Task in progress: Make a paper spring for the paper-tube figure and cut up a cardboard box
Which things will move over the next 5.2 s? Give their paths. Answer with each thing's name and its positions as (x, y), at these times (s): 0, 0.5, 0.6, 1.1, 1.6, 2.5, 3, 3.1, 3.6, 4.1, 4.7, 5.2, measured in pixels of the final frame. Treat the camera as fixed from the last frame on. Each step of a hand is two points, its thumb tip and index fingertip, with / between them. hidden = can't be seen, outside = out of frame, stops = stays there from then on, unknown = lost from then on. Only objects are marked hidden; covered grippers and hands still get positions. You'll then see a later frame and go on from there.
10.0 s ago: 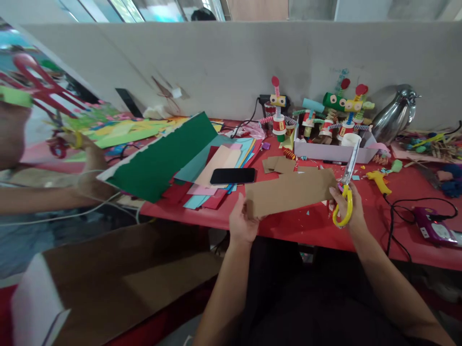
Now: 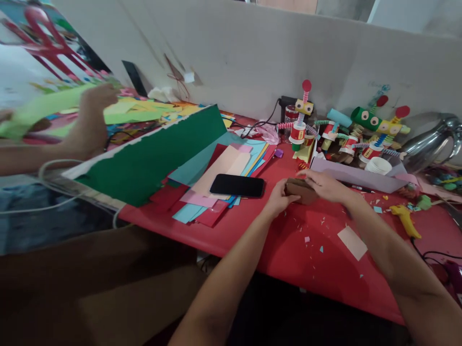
yellow-handled scissors: (371, 227) (371, 227) (371, 227) (371, 227) (371, 227) (371, 227) (371, 227) (371, 227) (371, 227) (371, 227) (371, 227) (376, 238)
stack of small cardboard pieces: (302, 190) (300, 188) (299, 188) (293, 188) (299, 184) (297, 186) (286, 173) stops
white and brown cardboard box: (105, 288) (105, 288) (105, 288) (105, 288) (105, 288) (105, 288) (105, 288) (105, 288) (105, 288) (105, 288) (97, 320) hidden

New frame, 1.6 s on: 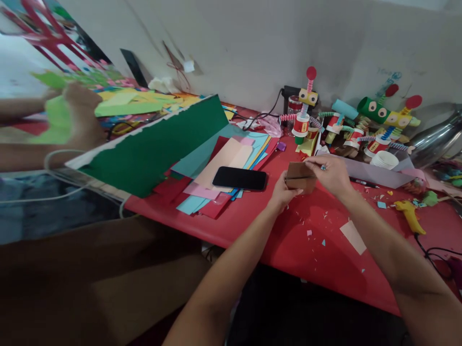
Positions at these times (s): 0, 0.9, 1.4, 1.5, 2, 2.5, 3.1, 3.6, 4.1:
yellow-handled scissors: (373, 223) (373, 223) (373, 223) (373, 223) (373, 223) (373, 223) (373, 223) (378, 233) (390, 242)
stack of small cardboard pieces: (300, 178) (299, 181) (288, 168) stops
white and brown cardboard box: (108, 284) (108, 284) (108, 284) (108, 284) (108, 284) (108, 284) (108, 303) hidden hidden
right hand: (304, 165)/(298, 169) (298, 186)/(294, 174) (294, 172)/(291, 170) (294, 170)/(292, 168) (301, 216)/(307, 202) (353, 222)/(352, 215) (385, 238)/(379, 226) (380, 240)/(384, 225) (375, 242)/(375, 220)

